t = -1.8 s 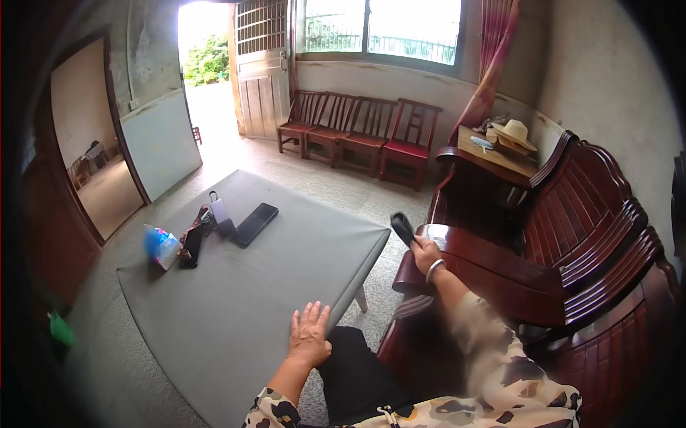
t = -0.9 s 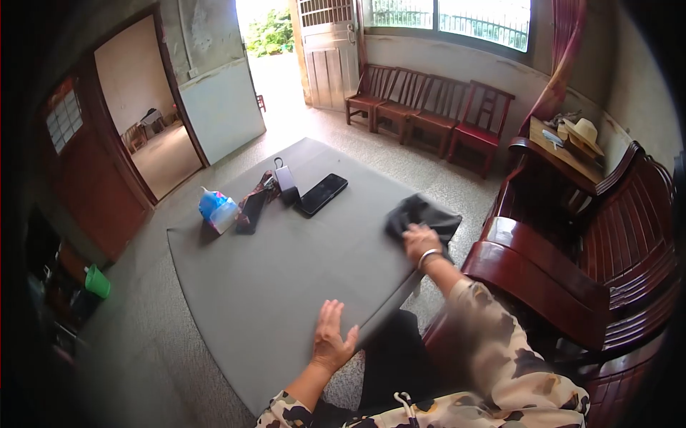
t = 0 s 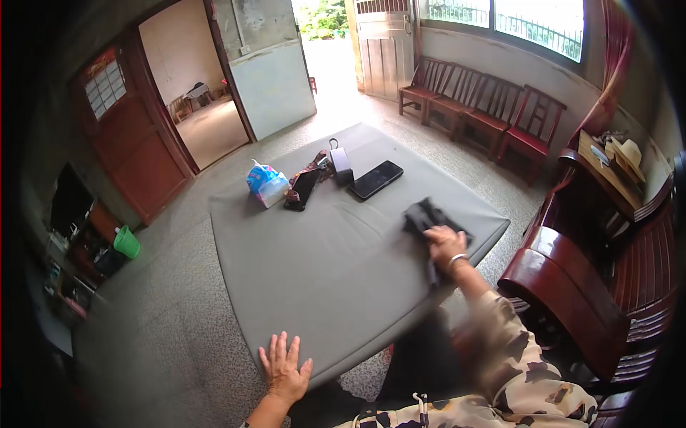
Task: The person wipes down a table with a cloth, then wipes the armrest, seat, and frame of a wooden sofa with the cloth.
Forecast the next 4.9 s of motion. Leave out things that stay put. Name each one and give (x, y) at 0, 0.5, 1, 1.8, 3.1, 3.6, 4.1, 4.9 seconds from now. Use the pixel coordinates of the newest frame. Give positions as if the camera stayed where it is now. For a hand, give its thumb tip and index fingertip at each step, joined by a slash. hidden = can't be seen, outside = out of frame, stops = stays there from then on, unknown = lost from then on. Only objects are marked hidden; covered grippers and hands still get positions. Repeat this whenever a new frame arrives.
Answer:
dark gray cloth: (433, 225) (316, 288) (371, 248) (309, 296) (489, 214) (323, 336) (524, 228) (558, 241)
right hand: (432, 245)/(427, 234) (321, 331)/(310, 316) (379, 279)/(366, 264) (328, 327)/(313, 315) (488, 228)/(483, 220) (346, 364)/(330, 358) (524, 241)/(520, 236) (546, 256)/(548, 246)

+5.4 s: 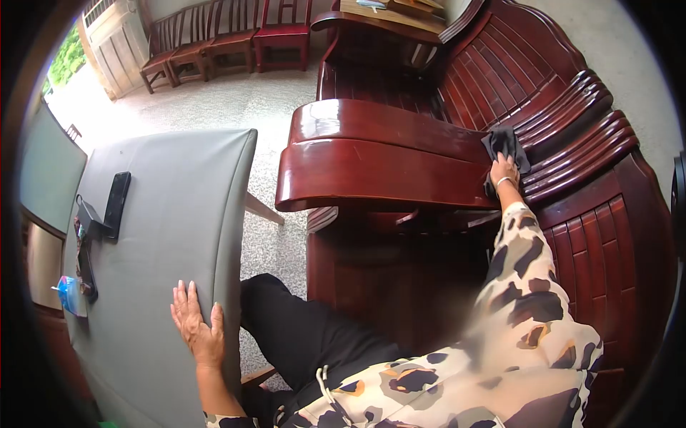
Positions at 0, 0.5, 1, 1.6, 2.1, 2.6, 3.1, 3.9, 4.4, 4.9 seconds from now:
dark gray cloth: (504, 150) (327, 139) (493, 142) (289, 148) (428, 115) (314, 119) (447, 156) (316, 160) (469, 162) (270, 192)
right hand: (491, 162)/(496, 153) (334, 175)/(324, 159) (483, 149)/(488, 145) (301, 174)/(292, 165) (426, 127)/(429, 120) (312, 142)/(310, 132) (453, 183)/(449, 170) (339, 188)/(328, 178) (466, 181)/(468, 171) (286, 225)/(278, 220)

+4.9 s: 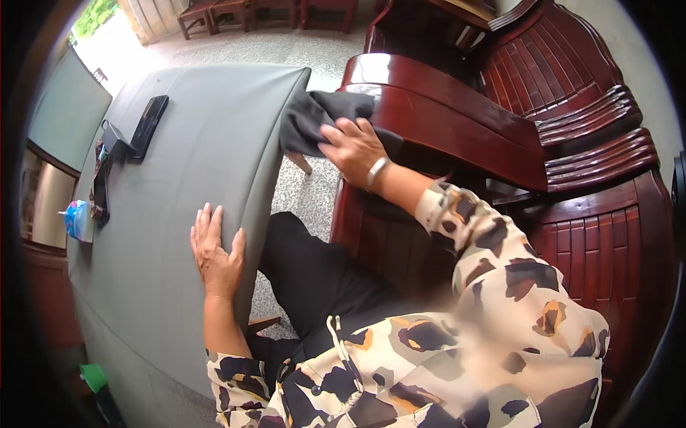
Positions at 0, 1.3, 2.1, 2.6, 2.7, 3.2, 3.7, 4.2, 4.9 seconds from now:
dark gray cloth: (324, 120) (484, 242) (415, 205) (377, 211) (354, 200) (424, 233) (330, 199) (415, 86) (430, 60)
right hand: (334, 154)/(326, 148) (475, 255)/(478, 244) (420, 228)/(420, 209) (370, 239)/(368, 219) (348, 229)/(343, 210) (424, 265)/(416, 241) (334, 223)/(320, 207) (418, 108)/(416, 91) (430, 61)/(433, 57)

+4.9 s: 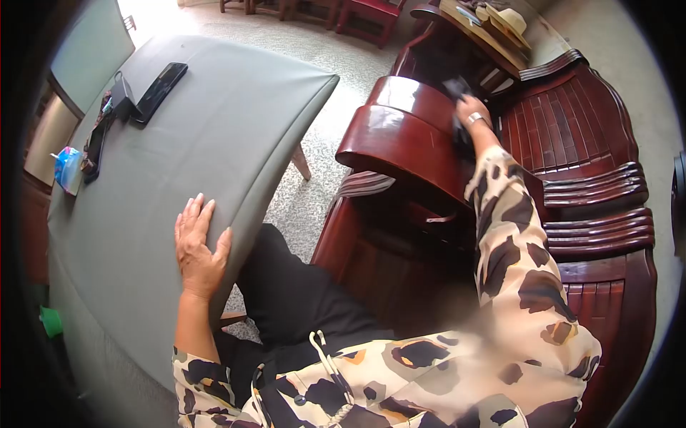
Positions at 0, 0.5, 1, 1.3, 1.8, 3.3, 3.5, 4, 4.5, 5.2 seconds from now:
dark gray cloth: (460, 98) (512, 187) (531, 174) (542, 207) (437, 98) (393, 112) (493, 151) (484, 120) (364, 103) (515, 169)
right hand: (459, 99)/(463, 96) (503, 195)/(507, 188) (528, 177)/(533, 172) (537, 210)/(541, 205) (429, 110)/(430, 101) (393, 126)/(392, 112) (491, 156)/(497, 151) (478, 123)/(480, 119) (366, 125)/(357, 117) (507, 167)/(511, 164)

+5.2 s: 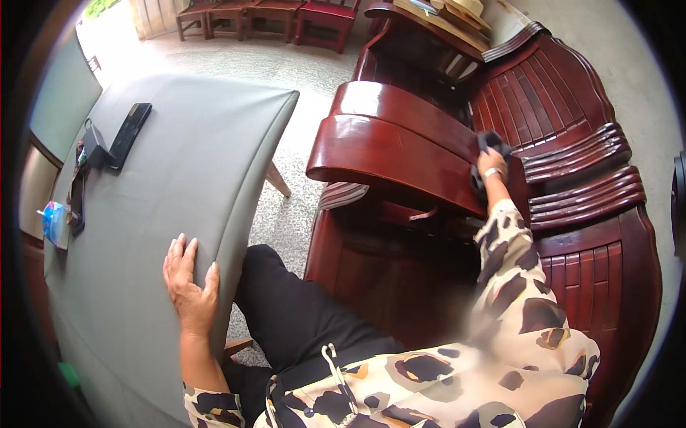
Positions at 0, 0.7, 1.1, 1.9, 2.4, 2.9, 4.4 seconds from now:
dark gray cloth: (491, 152) (359, 148) (355, 130) (164, 356) (180, 138) (130, 387) outside
left hand: (210, 269)/(192, 244) (216, 311)/(190, 277) (190, 348)/(166, 326) (175, 405)/(156, 393) (172, 410)/(154, 397) (169, 424)/(161, 418) outside
right hand: (482, 152)/(486, 148) (373, 179)/(366, 168) (355, 151)/(354, 139) (201, 370)/(189, 371) (190, 151)/(181, 142) (152, 399)/(144, 394) (140, 377)/(138, 373)

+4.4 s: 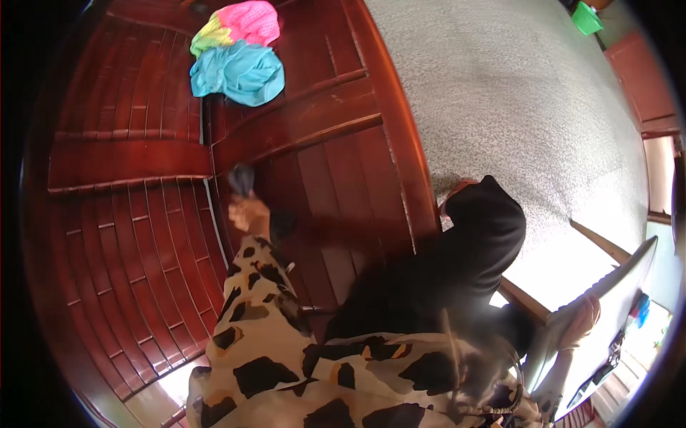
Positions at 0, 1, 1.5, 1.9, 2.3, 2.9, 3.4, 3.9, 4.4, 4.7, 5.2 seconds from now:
dark gray cloth: (247, 188) (234, 169) (342, 84) (306, 121) (268, 247) (303, 226) (338, 247) (267, 195) (263, 293) (252, 245) (229, 188)
left hand: (252, 190)/(234, 197) (232, 176)/(227, 175) (347, 96)/(341, 94) (307, 139)/(301, 137) (290, 264)/(274, 245) (303, 245)/(292, 224) (345, 273)/(333, 249) (269, 210)/(260, 204) (246, 299)/(252, 302) (234, 247)/(237, 252) (228, 195)/(228, 203)

